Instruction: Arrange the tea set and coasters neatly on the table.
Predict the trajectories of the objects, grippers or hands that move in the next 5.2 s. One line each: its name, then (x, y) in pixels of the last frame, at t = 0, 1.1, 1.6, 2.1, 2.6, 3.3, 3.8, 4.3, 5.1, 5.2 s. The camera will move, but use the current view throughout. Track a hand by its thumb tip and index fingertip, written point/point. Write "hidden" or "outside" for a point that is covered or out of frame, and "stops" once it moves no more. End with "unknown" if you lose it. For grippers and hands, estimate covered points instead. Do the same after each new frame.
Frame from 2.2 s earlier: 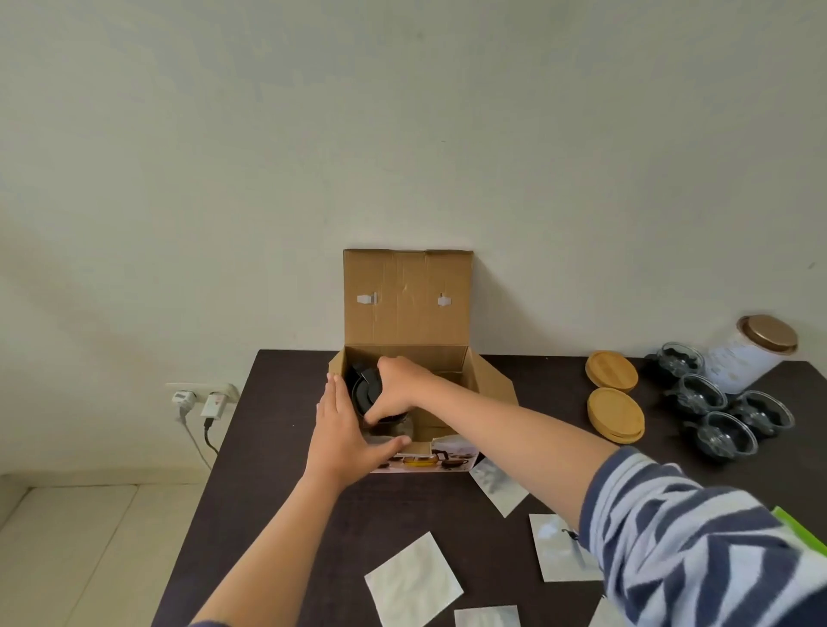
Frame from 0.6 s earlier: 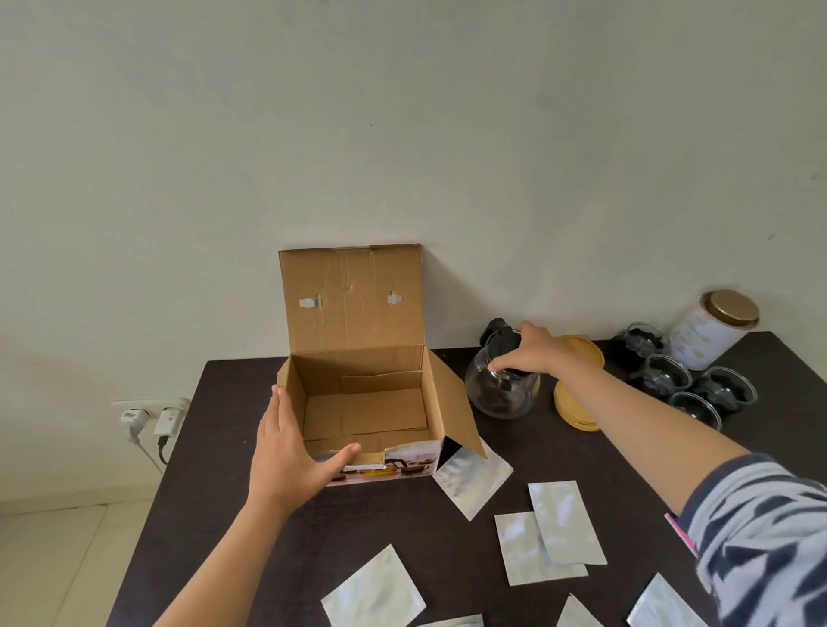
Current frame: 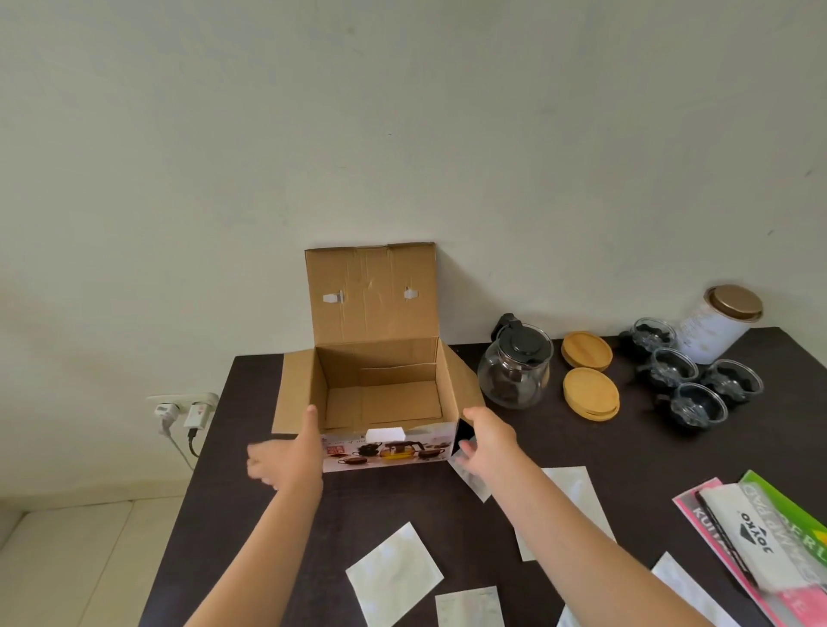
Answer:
red cardboard box: (382, 401) (351, 405) (355, 401) (348, 404) (347, 399) (349, 400) (351, 402) (350, 401) (373, 366) (378, 359)
left hand: (313, 409)/(263, 443) (337, 434)/(289, 400) (339, 435)/(285, 400) (341, 442)/(270, 408) (292, 429)/(285, 415) (297, 432)/(263, 409) (296, 432)/(267, 409) (296, 433)/(270, 408) (322, 386)/(302, 368) (330, 377)/(310, 359)
right hand: (460, 414)/(472, 423) (405, 416)/(407, 399) (386, 305)/(417, 279) (377, 403)/(410, 341) (396, 415)/(405, 374) (386, 426)/(396, 383) (369, 450)/(361, 428) (367, 427)/(392, 377) (383, 386)/(428, 349) (388, 378)/(429, 344)

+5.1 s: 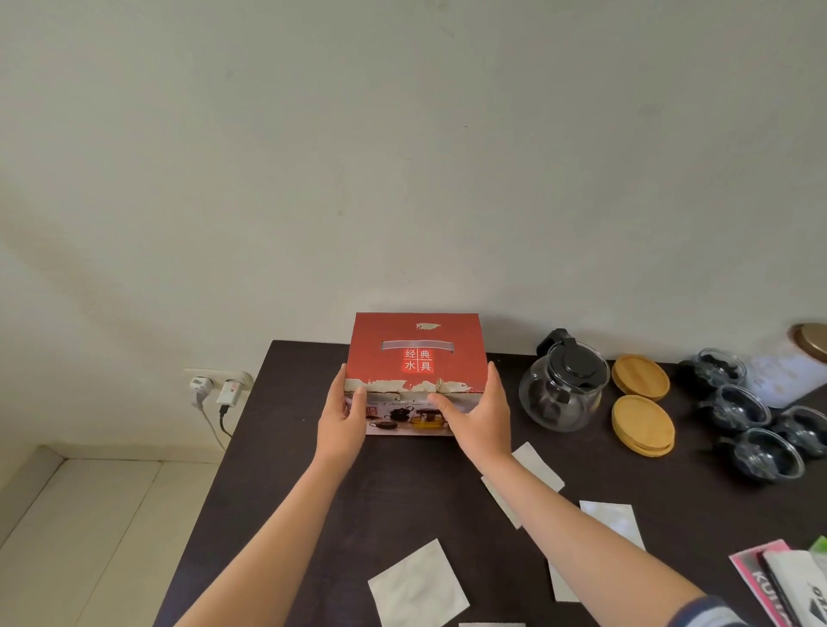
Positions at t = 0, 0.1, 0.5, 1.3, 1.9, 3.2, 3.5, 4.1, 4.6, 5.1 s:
round wooden coaster: (642, 421) (642, 421) (642, 421) (646, 418) (615, 417) (612, 429) stops
round wooden coaster: (641, 375) (641, 375) (641, 375) (641, 375) (641, 375) (642, 373) (633, 372) (597, 376) (599, 382) (599, 382)
round wooden coaster: (640, 384) (640, 384) (640, 384) (640, 384) (640, 384) hidden hidden hidden (673, 374) (670, 377)
left hand: (364, 386)/(344, 363) (372, 377)/(352, 355) (371, 373)/(340, 363) (542, 521)/(466, 478) (539, 519)/(465, 474) (540, 520)/(464, 477) stops
right hand: (428, 393)/(477, 358) (433, 386)/(477, 353) (444, 386)/(495, 347) (616, 436)/(662, 401) (595, 439)/(628, 398) (633, 395)/(657, 367) (619, 391)/(654, 360) (584, 394)/(612, 364) (651, 403)/(655, 364) (637, 403)/(648, 377)

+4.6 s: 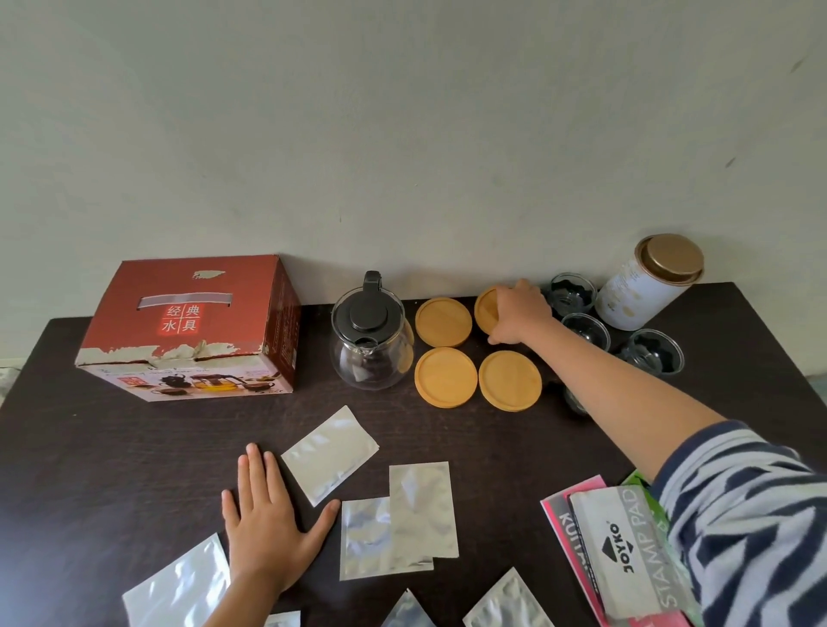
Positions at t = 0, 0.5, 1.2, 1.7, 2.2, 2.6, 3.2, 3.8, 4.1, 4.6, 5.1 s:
glass cup with black handle: (570, 295) (570, 295) (566, 294) (537, 283) (444, 309) stops
glass cup with black handle: (585, 331) (585, 331) (585, 331) (585, 331) (585, 331) (585, 331) (576, 336) (521, 296) (503, 302) (507, 305) (508, 307)
glass cup with black handle: (579, 398) (579, 398) (579, 398) (579, 398) (579, 398) (579, 398) (579, 398) (579, 398) (579, 398) (579, 398) (608, 404)
right hand: (489, 344)/(501, 298) (479, 344)/(498, 312) (549, 309)/(585, 279) (519, 301)/(550, 274) (432, 329)/(453, 292) (457, 336)/(484, 286) (557, 356)/(579, 311) (500, 315)/(530, 272) (487, 322)/(511, 280) (506, 330)/(532, 280) (567, 397)/(608, 353)

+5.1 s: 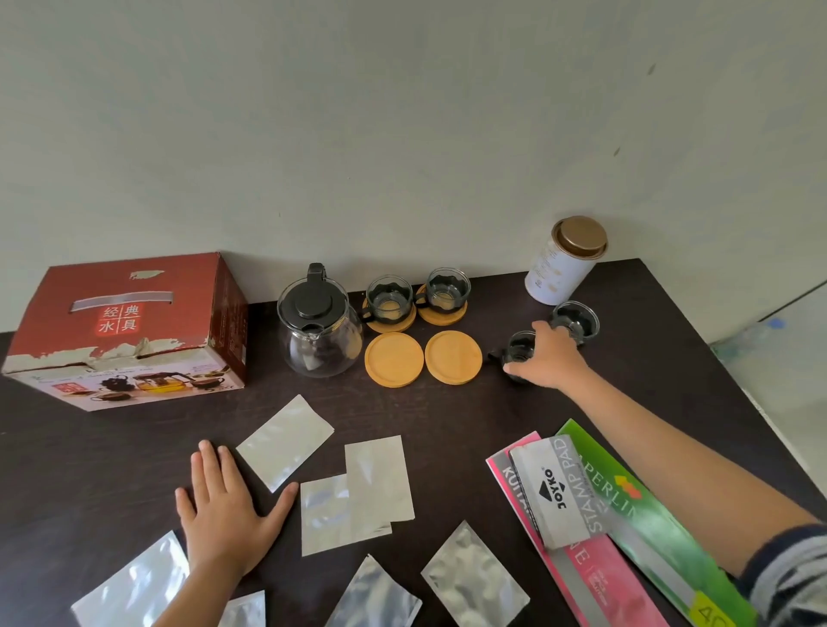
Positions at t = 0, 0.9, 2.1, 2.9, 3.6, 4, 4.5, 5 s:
glass cup with black handle: (523, 354) (475, 342) (400, 347) stops
glass cup with black handle: (574, 323) (574, 323) (574, 323) (575, 323) (477, 341) (457, 349) stops
left hand: (294, 482)/(223, 453) (296, 479)/(226, 453) (293, 480)/(223, 453) (295, 482)/(225, 453) (294, 478)/(224, 453) (292, 479)/(222, 450) (290, 481)/(220, 447) (429, 438)/(381, 403)
right hand: (503, 366)/(537, 323) (455, 355)/(493, 332) (517, 351)/(550, 337) (549, 319)/(598, 324) (451, 349)/(493, 328) (431, 354)/(474, 336) (431, 354)/(487, 331) (488, 339)/(523, 315)

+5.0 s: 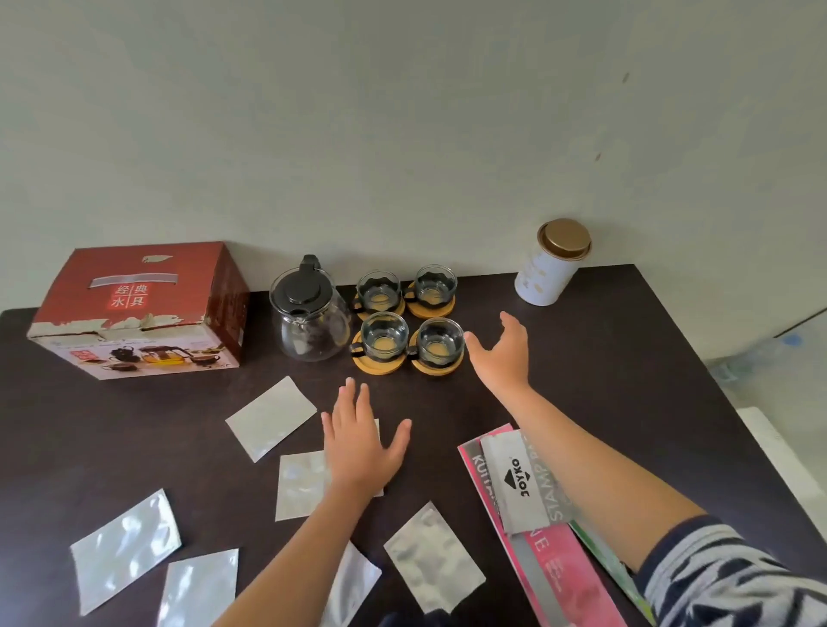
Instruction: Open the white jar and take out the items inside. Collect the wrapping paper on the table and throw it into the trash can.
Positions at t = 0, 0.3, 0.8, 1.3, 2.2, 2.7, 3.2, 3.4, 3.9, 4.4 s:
white tea jar: (549, 268) (553, 268) (544, 265) (528, 274) (503, 274) (504, 267) stops
gold jar lid: (565, 238) (565, 238) (564, 237) (566, 241) (498, 344) (497, 342) (511, 338) stops
bunch of silver foil wrappers: (317, 485) (317, 485) (317, 485) (317, 485) (317, 485) (317, 485) (317, 485) (317, 485) (317, 485) (306, 538)
left hand: (405, 419)/(364, 386) (532, 383)/(500, 353) (583, 284)/(526, 252) (564, 281)/(520, 254) (527, 289)/(491, 256) (534, 285)/(481, 252) (489, 298)/(459, 280) (456, 337)/(431, 320) (301, 545)/(266, 509) (243, 621)/(192, 591)
right hand: (469, 331)/(505, 310) (552, 277)/(573, 260) (553, 244)/(568, 222) (558, 246)/(578, 226) (494, 350)/(509, 327) (495, 348)/(511, 322) (495, 352)/(503, 323) (485, 374)/(489, 348) (402, 539)/(418, 498) (373, 586)/(405, 541)

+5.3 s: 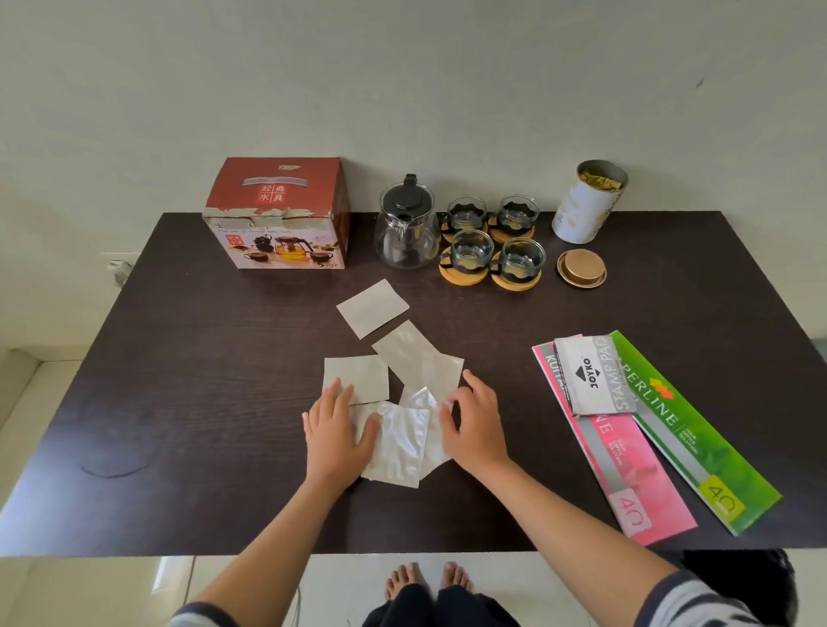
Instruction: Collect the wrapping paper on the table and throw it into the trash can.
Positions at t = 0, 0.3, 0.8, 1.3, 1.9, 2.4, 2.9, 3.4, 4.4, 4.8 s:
bunch of silver foil wrappers: (394, 407) (393, 410) (392, 409) (396, 408) (391, 398) (390, 382) (377, 389) (381, 403) (378, 429) (433, 416)
left hand: (378, 413)/(350, 388) (372, 464)/(324, 393) (370, 466)/(323, 397) (370, 461)/(327, 393) (369, 424)/(324, 379) (380, 413)/(342, 369) (399, 437)/(339, 373) (400, 440)/(336, 372) (358, 423)/(349, 420) (413, 416)/(408, 406)
right hand: (440, 404)/(445, 407) (414, 350)/(424, 320) (368, 360)/(373, 350) (425, 421)/(467, 370) (404, 446)/(443, 380) (398, 405)/(434, 351) (375, 382)/(402, 344) (358, 362)/(378, 332) (383, 426)/(394, 403) (445, 421)/(465, 400)

